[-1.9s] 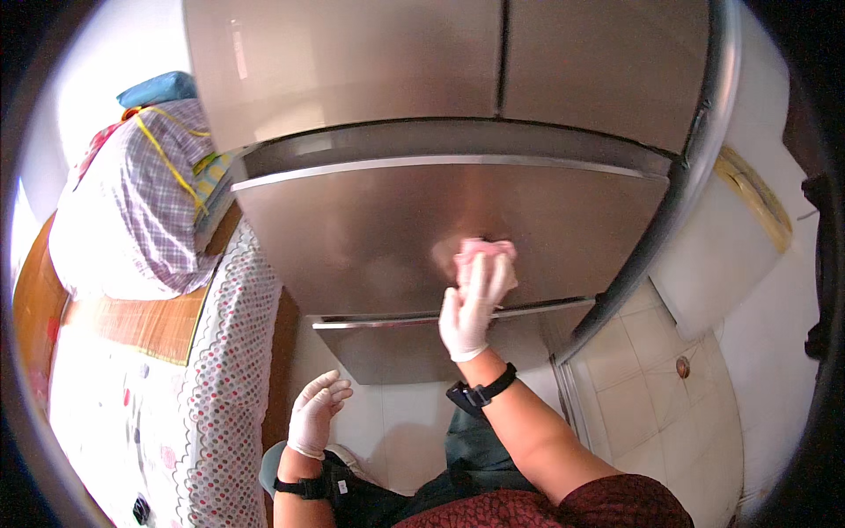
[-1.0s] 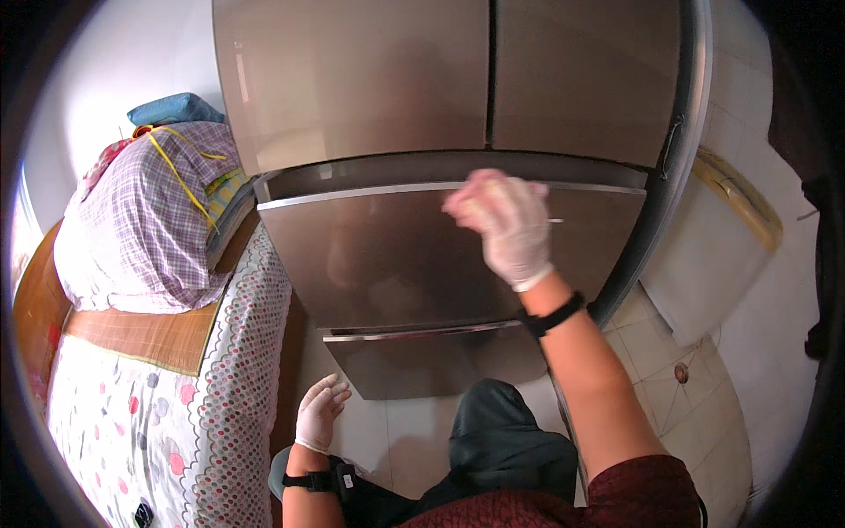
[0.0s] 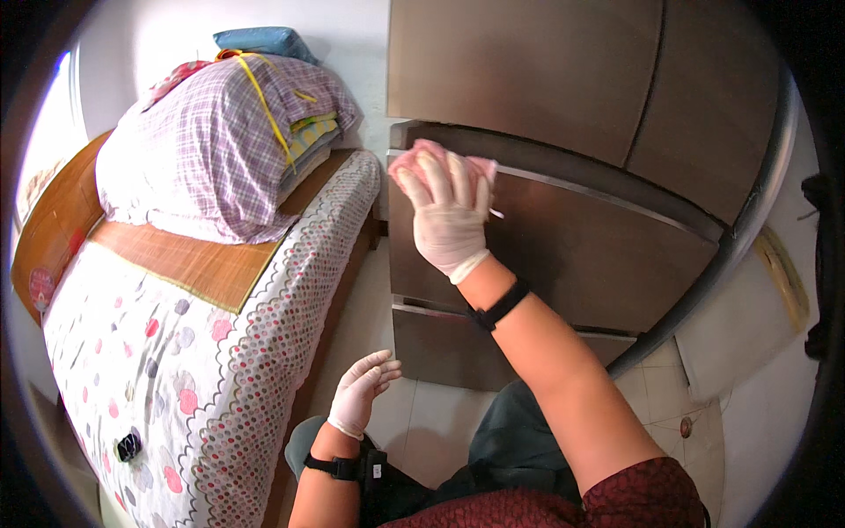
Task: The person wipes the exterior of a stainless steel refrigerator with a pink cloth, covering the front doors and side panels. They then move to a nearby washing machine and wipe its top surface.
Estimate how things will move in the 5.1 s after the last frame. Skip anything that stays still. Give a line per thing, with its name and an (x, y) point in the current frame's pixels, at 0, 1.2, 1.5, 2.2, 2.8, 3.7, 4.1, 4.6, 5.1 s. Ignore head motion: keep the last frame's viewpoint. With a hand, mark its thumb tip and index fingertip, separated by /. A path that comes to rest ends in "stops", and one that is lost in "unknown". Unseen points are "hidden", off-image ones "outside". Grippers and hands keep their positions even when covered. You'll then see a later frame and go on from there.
pink cloth: (436, 161) (618, 322) (645, 327) (705, 236) (552, 179) (428, 159) (641, 212) (713, 241) (677, 217)
left hand: (377, 368)/(388, 355) (397, 351)/(405, 342) (397, 348)/(403, 342) (398, 356)/(405, 348) (394, 370)/(404, 356) (371, 357)/(382, 345) (375, 358)/(384, 347) (384, 356)/(391, 347) (384, 366)/(393, 353)
right hand: (415, 198)/(401, 170) (601, 343)/(595, 336) (628, 341)/(627, 340) (694, 234)/(707, 230) (547, 198)/(560, 175) (434, 176)/(435, 156) (639, 227)/(651, 205) (710, 240)/(718, 228) (678, 217)/(679, 209)

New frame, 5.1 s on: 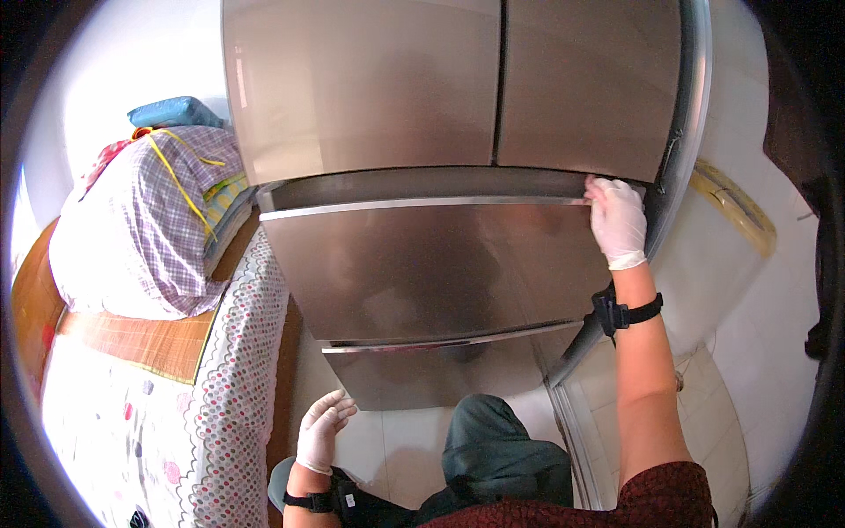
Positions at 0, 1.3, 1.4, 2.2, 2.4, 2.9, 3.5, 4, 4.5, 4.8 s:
pink cloth: (593, 191) (331, 208) (347, 207) (626, 242) (594, 239) (295, 253) (456, 273) (601, 283) (487, 313) (339, 322)
left hand: (333, 408)/(340, 394) (326, 405)/(333, 390) (326, 405)/(333, 390) (328, 411)/(335, 398) (327, 415)/(334, 400) (327, 415)/(333, 399) (326, 402)/(334, 390) (330, 406)/(336, 395) (328, 420)/(335, 405) (315, 419)/(323, 404)
right hand: (594, 191)/(593, 183) (329, 225)/(322, 208) (354, 226)/(343, 204) (624, 239)/(641, 217) (583, 242)/(613, 219) (293, 277)/(280, 257) (456, 289)/(448, 274) (592, 285)/(616, 269) (469, 326)/(498, 304) (341, 342)/(329, 329)

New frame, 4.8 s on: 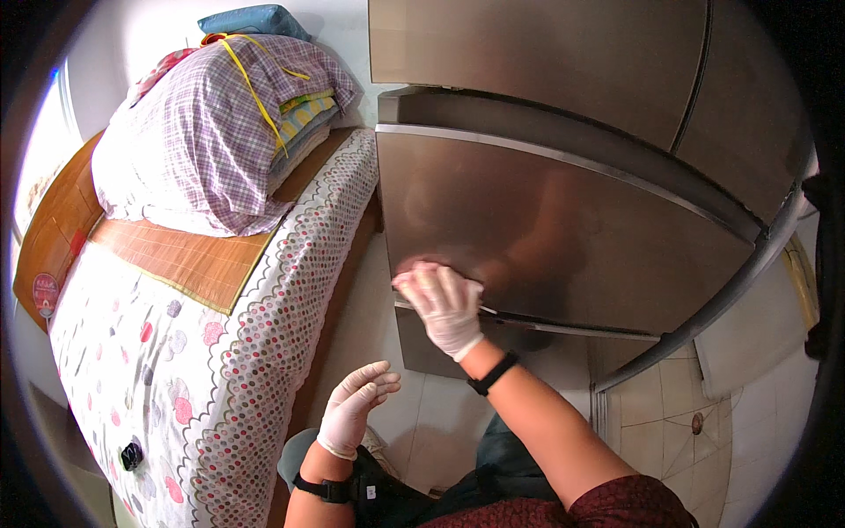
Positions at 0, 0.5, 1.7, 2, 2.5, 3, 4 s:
pink cloth: (422, 276) (394, 310) (639, 344) (633, 347) (560, 337) (430, 343) (582, 373)
left hand: (371, 384)/(384, 367) (375, 377)/(386, 361) (390, 358)/(398, 349) (395, 364)/(402, 351) (400, 375)/(411, 361) (370, 361)/(375, 344) (461, 388)/(453, 361)
right hand: (419, 299)/(409, 281) (397, 324)/(388, 306) (636, 348)/(639, 337) (639, 344)/(659, 336) (553, 334)/(589, 326) (439, 352)/(433, 316) (594, 355)/(579, 367)

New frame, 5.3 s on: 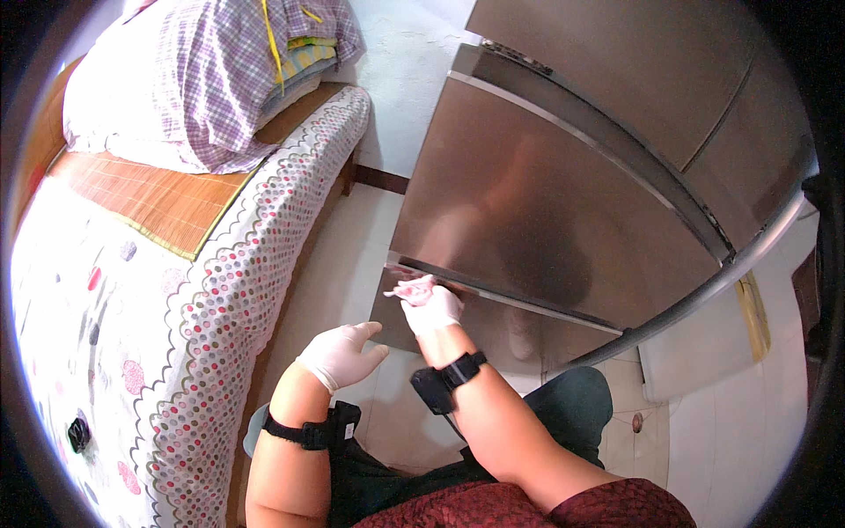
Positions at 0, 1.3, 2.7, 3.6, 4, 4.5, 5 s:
pink cloth: (413, 289) (578, 364) (391, 336) (502, 370) (379, 338) (457, 363) (416, 336)
left hand: (384, 350)/(374, 327) (415, 334)/(405, 315) (394, 360)/(385, 339) (390, 361)/(380, 338) (361, 375)/(355, 345) (369, 362)/(359, 336) (357, 345)/(341, 323)
right hand: (422, 277)/(427, 287) (590, 355)/(578, 354) (399, 331)/(386, 326) (519, 359)/(497, 357) (386, 332)/(372, 328) (465, 347)/(455, 340) (438, 357)/(422, 346)

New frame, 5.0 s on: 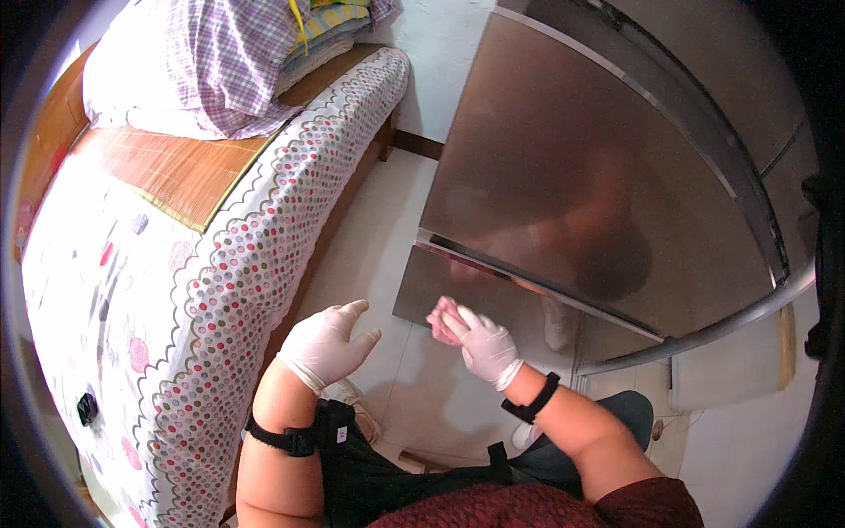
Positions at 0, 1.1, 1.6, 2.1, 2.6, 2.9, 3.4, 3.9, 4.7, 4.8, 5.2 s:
pink cloth: (445, 319) (406, 324) (539, 352) (441, 294) (406, 291) (414, 283) (431, 322) (564, 351) (610, 362) (635, 346) (595, 365)
left hand: (374, 333)/(360, 305) (328, 361)/(313, 327) (355, 363)/(343, 330) (340, 382)/(332, 344) (329, 379)/(320, 341) (337, 384)/(328, 343) (326, 376)/(318, 341) (377, 347)/(369, 316) (365, 206)/(352, 199) (383, 210)/(385, 200) (412, 226)/(367, 217)
right hand: (467, 344)/(451, 331) (419, 342)/(408, 330) (542, 367)/(536, 357) (425, 314)/(417, 298) (401, 315)/(404, 317) (413, 308)/(413, 307) (432, 337)/(430, 330) (555, 382)/(556, 375) (620, 360)/(622, 358) (641, 348)/(644, 344) (596, 360)/(603, 366)

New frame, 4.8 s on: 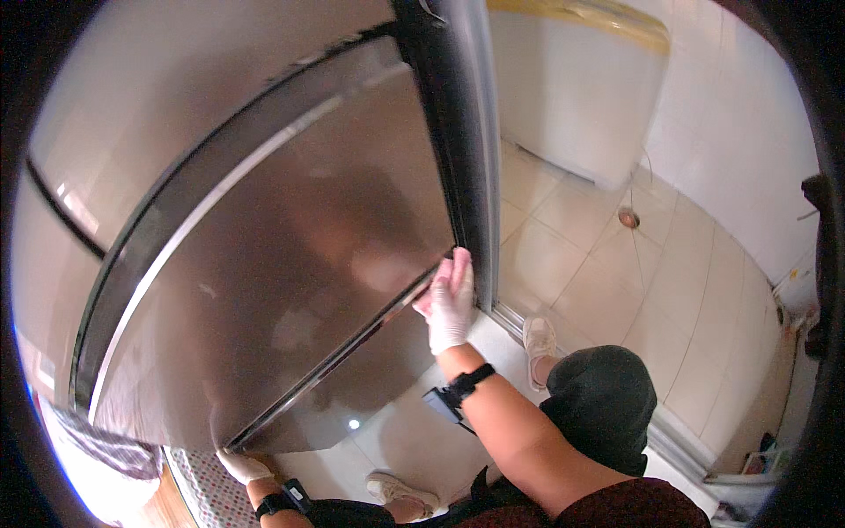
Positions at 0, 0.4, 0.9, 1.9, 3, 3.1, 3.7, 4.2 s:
pink cloth: (444, 280) (462, 311) (444, 365) (529, 238) (473, 362) (471, 362) (468, 352) (491, 258)
aluminum and frosted glass sliding door: (462, 132) (462, 132) (462, 132) (462, 132) (485, 170) (481, 174) (491, 137) (502, 73)
left hand: (215, 441)/(217, 427) (224, 438)/(221, 448) (223, 439)/(215, 454) (341, 417)/(347, 407) (457, 349)/(468, 326) (458, 348)/(468, 326) (459, 338)/(462, 325) (511, 266)/(482, 201)
right hand: (443, 280)/(459, 255) (453, 311)/(476, 296) (449, 346)/(436, 351) (529, 246)/(518, 221) (468, 127)/(488, 120) (465, 129)/(485, 121) (554, 173)/(565, 160) (656, 227)/(620, 197)

